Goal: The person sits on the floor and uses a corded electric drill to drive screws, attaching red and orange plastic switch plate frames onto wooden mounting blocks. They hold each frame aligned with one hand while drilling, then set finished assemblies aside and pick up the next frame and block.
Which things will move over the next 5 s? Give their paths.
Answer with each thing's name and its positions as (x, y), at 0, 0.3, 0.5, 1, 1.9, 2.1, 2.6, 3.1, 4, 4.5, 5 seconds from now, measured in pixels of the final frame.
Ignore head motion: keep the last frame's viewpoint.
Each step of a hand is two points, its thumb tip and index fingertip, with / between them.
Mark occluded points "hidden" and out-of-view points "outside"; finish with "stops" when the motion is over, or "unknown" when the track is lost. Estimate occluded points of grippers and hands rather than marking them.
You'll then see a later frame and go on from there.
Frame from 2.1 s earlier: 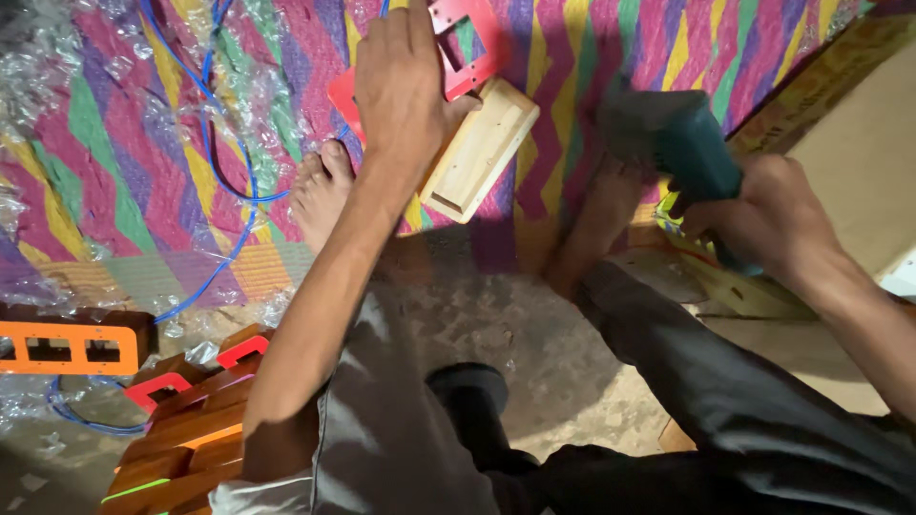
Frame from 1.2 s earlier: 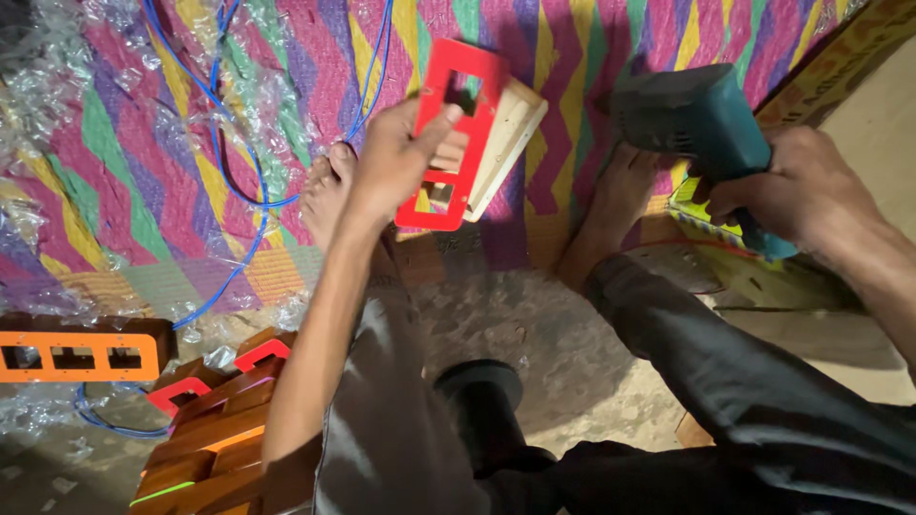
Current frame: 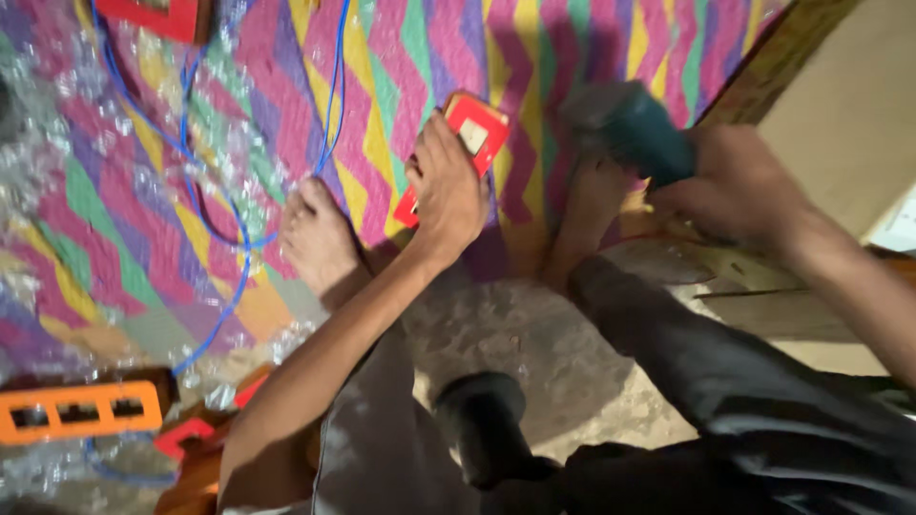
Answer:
teal electric drill: (633, 132) (613, 135) (607, 137) (602, 143) (570, 159) (572, 127) (600, 65) outside (706, 21) (719, 40) (630, 65)
red switch plate frame: (458, 154) (457, 155) (438, 133) (427, 39) hidden hidden hidden hidden hidden hidden hidden
pale wooden mounting block: (465, 154) (470, 154) (456, 124) (447, 36) hidden hidden hidden hidden hidden hidden hidden
orange switch plate on wooden block: hidden hidden hidden hidden hidden hidden hidden outside (313, 471) outside outside
left hand: (483, 176)/(431, 115) (468, 197)/(430, 122) (440, 177)/(406, 102) (416, 97)/(394, 11) outside outside (269, 400)/(215, 393) outside (293, 463)/(328, 465) outside (59, 370)/(59, 265)
right hand: (663, 202)/(666, 184) (648, 196)/(647, 193) (637, 197)/(644, 193) (631, 201)/(641, 188) (589, 226)/(602, 217) (596, 173)/(607, 171) (614, 107)/(618, 107) (667, 52)/(671, 58) (641, 27)/(651, 31) (655, 25)/(664, 27) (638, 84)/(663, 97)

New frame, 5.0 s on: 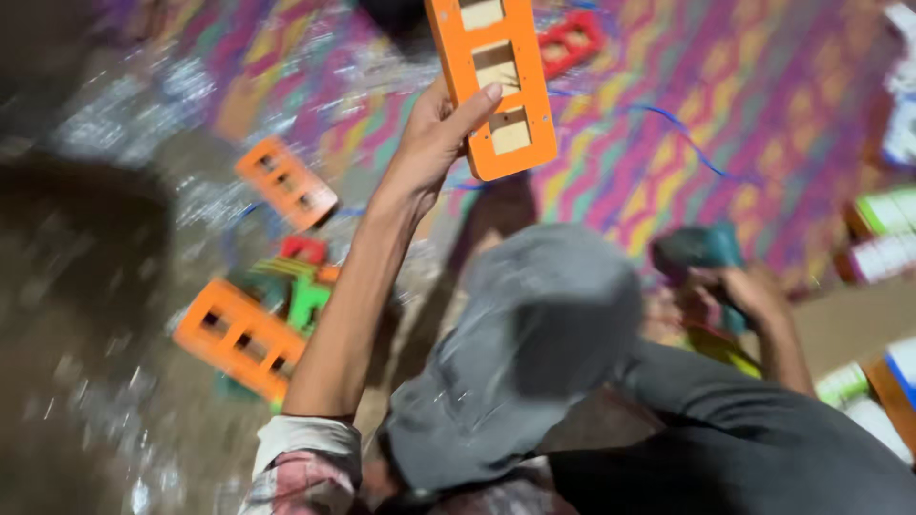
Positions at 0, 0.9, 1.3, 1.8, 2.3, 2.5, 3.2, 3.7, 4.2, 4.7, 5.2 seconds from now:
teal electric drill: (704, 260) (740, 306) (732, 312) (723, 300) (724, 301) (726, 301) (725, 307) (728, 284) (723, 276) (738, 266) (743, 276)
orange switch plate on wooden block: (494, 74) (595, 251) (592, 263) (593, 264) stops
left hand: (487, 98)/(495, 82) (585, 267)/(607, 219) (576, 274)/(602, 227) (582, 276)/(604, 227) (585, 277)/(606, 227) (583, 278)/(606, 228) (582, 278)/(605, 227) (582, 277)/(604, 229) (586, 279)/(603, 236) (590, 272)/(608, 238) (588, 273)/(591, 265)
right hand: (704, 273)/(716, 292) (737, 340)/(732, 338) (730, 354)/(721, 351) (726, 345)/(716, 341) (728, 352)/(721, 343) (724, 349)/(721, 340) (733, 362)/(723, 347) (726, 329)/(717, 325) (730, 322)/(726, 323) (757, 314)/(748, 316) (756, 326)/(746, 318)

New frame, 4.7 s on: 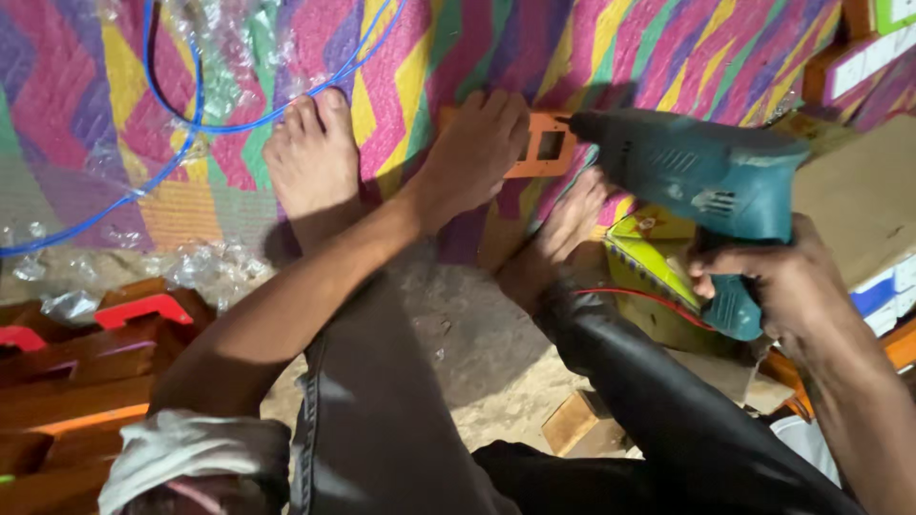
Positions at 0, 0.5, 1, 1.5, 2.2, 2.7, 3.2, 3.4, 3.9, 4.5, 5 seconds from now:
teal electric drill: (701, 175) (704, 181) (701, 183) (703, 176) (724, 190) (687, 197) (679, 186) (670, 186) (669, 183) (662, 180) (671, 166)
orange switch plate on wooden block: (508, 143) (506, 143) (504, 143) (503, 144) (490, 133) (470, 147) stops
left hand: (495, 172)/(515, 118) (492, 177)/(496, 162) (491, 135)/(500, 112) (498, 132)/(493, 131) (486, 120)/(483, 119) (460, 157)/(431, 161) (470, 146)/(438, 143) (471, 149)/(439, 150) (472, 148)/(441, 157) (466, 152)/(444, 157) (470, 156)/(437, 160)
right hand: (716, 260)/(702, 251) (710, 265)/(696, 243) (707, 268)/(691, 252) (712, 262)/(693, 252) (734, 272)/(708, 255) (700, 289)/(682, 271) (701, 281)/(675, 252) (693, 282)/(670, 255) (694, 276)/(667, 244) (669, 274)/(663, 260) (689, 263)/(672, 236)

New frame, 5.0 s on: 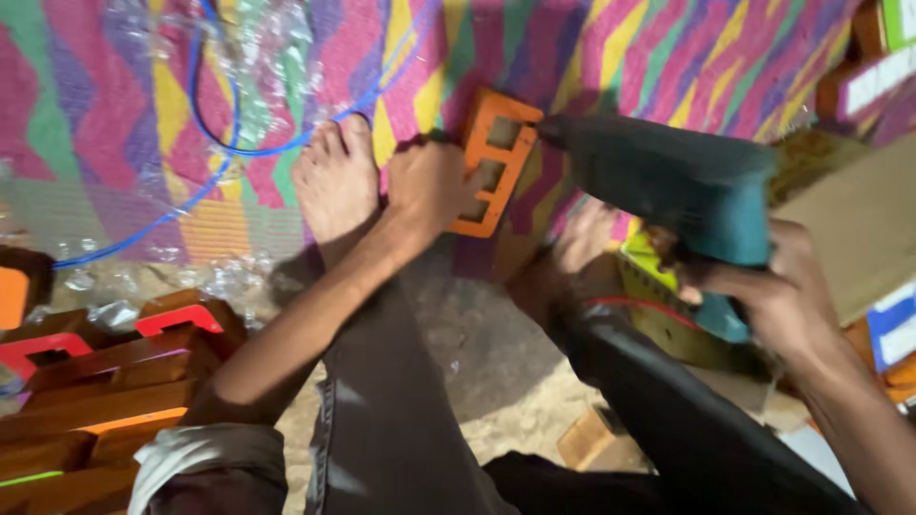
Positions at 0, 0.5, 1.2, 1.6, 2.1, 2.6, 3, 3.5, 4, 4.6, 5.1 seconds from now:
teal electric drill: (680, 183) (690, 178) (676, 179) (664, 183) (679, 180) (683, 194) (679, 193) (672, 192) (664, 177) (711, 165) (690, 215)
orange switch plate on wooden block: (490, 164) (483, 163) (482, 163) (487, 164) (485, 150) (487, 145) (487, 147) (488, 147) (488, 146) (490, 144) (483, 148)
left hand: (484, 173)/(452, 177) (490, 167)/(522, 139) (511, 155)/(521, 135) (511, 174)/(532, 107) (483, 157)/(442, 74) (477, 179)/(491, 115) (476, 183)/(485, 117) (479, 180)/(486, 121) (477, 173)/(490, 126) (481, 165)/(487, 133) (496, 184)/(459, 131)
right hand: (699, 278)/(683, 251) (698, 244)/(679, 223) (679, 247)/(667, 249) (667, 252)/(664, 255) (690, 251)/(677, 234) (693, 284)/(679, 254) (690, 283)/(674, 254) (684, 279)/(672, 253) (681, 269)/(678, 261) (734, 255)/(710, 237) (722, 306)/(705, 292)

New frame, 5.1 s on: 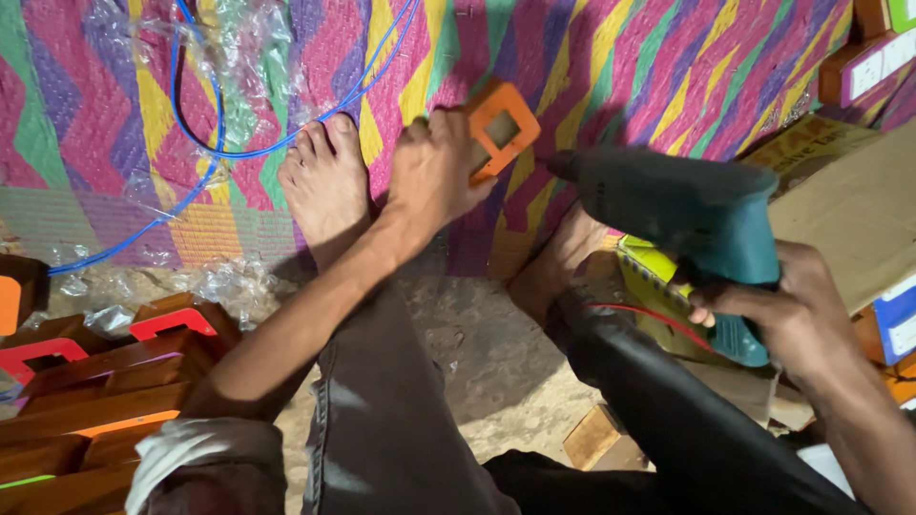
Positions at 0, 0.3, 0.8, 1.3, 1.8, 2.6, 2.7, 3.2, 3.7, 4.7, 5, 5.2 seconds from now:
teal electric drill: (687, 207) (680, 213) (663, 213) (660, 206) (652, 202) (711, 165) (696, 172) (673, 192) (667, 196) (661, 199) stops
orange switch plate on wooden block: (475, 146) (479, 173) (488, 173) (490, 172) (492, 173) (484, 165) (478, 159) (470, 160) (436, 146) (439, 139) stops
left hand: (490, 181)/(451, 129) (480, 175)/(443, 165) (492, 179)/(467, 167) (495, 181)/(459, 172) (496, 184)/(458, 176) (476, 159)/(453, 143) (464, 149)/(457, 129) (464, 147)/(465, 125) (479, 147)/(478, 147) (507, 165)/(474, 134) (494, 159)/(506, 156) (469, 148)/(511, 162)
right hand: (722, 300)/(704, 286) (700, 305)/(686, 279) (677, 303)/(669, 277) (674, 299)/(669, 269) (673, 291)/(668, 281) (733, 251)/(708, 234) (717, 254)/(699, 238) (694, 266)/(677, 251) (690, 274)/(674, 260) (679, 273)/(668, 266) stops

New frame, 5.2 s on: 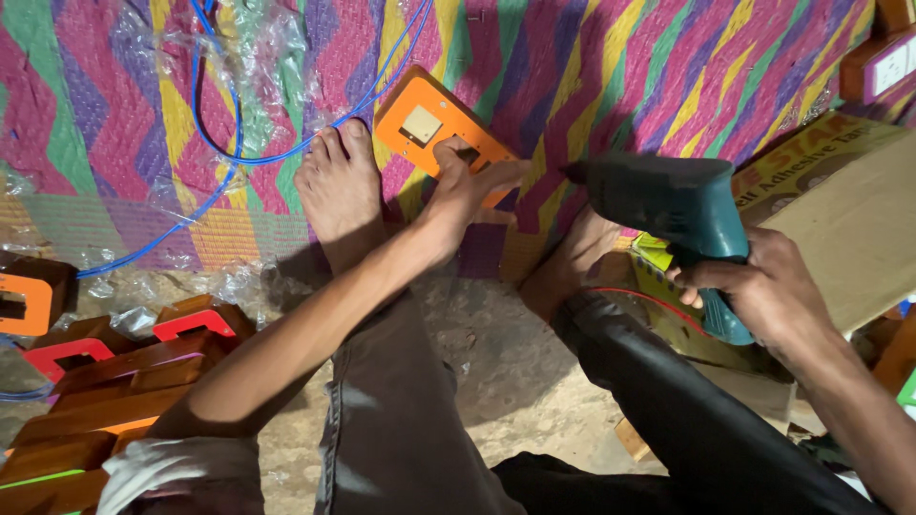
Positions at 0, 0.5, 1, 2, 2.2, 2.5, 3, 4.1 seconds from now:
teal electric drill: (673, 205) (676, 208) (671, 214) (655, 212) (656, 209) (658, 214) (653, 213) (643, 213)
orange switch plate on wooden block: (449, 140) (464, 114) (482, 132) (457, 106) (458, 104) stops
left hand: (480, 150)/(522, 164) (535, 205)/(481, 115) (526, 239)/(495, 152) (495, 149)/(487, 108) (500, 147)/(495, 111) (505, 144)/(491, 102) (502, 139)/(489, 101) (519, 142)/(509, 114)
right hand: (695, 275)/(682, 273) (695, 282)/(683, 278) (694, 288)/(682, 283) (672, 304)/(669, 279) (670, 303)/(667, 270) (670, 305)/(665, 270) (666, 305)/(661, 265) (679, 294)/(688, 269)

